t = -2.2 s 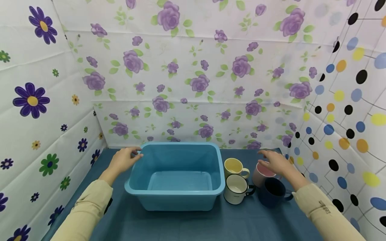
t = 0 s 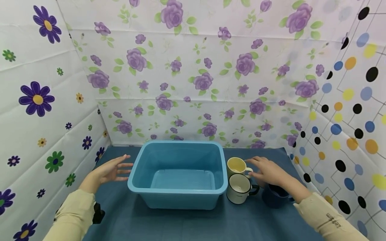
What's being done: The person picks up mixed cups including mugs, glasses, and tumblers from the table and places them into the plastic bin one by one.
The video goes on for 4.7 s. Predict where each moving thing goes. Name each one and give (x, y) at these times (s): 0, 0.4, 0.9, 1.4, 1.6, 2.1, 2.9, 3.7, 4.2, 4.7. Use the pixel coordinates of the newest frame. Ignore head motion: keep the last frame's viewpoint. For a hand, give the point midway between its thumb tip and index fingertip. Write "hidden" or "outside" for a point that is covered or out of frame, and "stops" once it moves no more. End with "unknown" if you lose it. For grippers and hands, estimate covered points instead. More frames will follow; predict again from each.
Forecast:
left hand: (129, 155) (131, 156) (133, 159) (135, 162) (135, 165) stops
right hand: (243, 167) (238, 170) (236, 172) (233, 175) (232, 177) (231, 179) (228, 182) (229, 182) (228, 184) (228, 186)

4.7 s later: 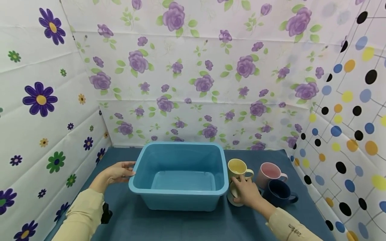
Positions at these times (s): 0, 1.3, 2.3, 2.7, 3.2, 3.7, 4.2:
white enamel mug with black rim and handle: (238, 192) (242, 191) (247, 190) (248, 182) (245, 173) (243, 169) (230, 168)
right hand: (229, 187) (233, 183) (237, 181) (237, 175) (234, 164) (232, 159) (219, 157)

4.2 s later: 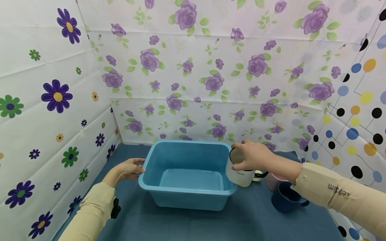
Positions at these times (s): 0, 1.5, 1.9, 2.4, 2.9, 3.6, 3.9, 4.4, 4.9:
white enamel mug with black rim and handle: (241, 168) (211, 160) (204, 160) (195, 161) (188, 163) (179, 168) (177, 168) (174, 168) (174, 171)
right hand: (229, 157) (199, 150) (192, 151) (184, 152) (177, 155) (168, 159) (167, 159) (165, 161) (165, 163)

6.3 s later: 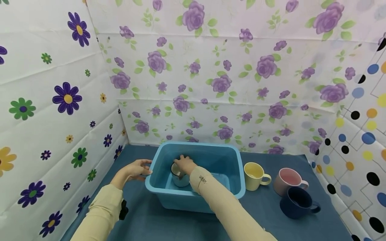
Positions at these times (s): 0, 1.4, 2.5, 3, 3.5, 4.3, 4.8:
right hand: (174, 169) (179, 164) (187, 164) unknown

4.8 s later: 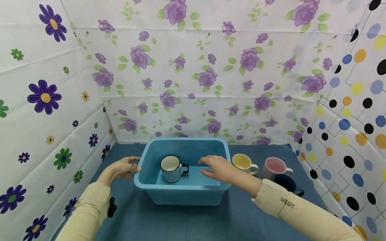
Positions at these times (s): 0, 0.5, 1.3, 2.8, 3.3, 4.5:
right hand: (197, 168) (203, 174) (216, 183) (236, 168) (236, 164) (231, 160)

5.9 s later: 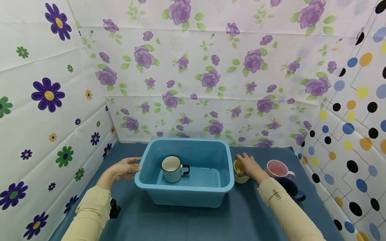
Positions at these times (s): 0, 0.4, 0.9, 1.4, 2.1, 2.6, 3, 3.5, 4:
pale yellow mug: (241, 171) (242, 172) (242, 173) (245, 171) (248, 165) (248, 162) (249, 159) (250, 154) (248, 149)
right hand: (233, 166) (233, 166) (233, 167) (237, 165) (239, 157) (238, 154) (238, 151) (239, 146) (237, 141)

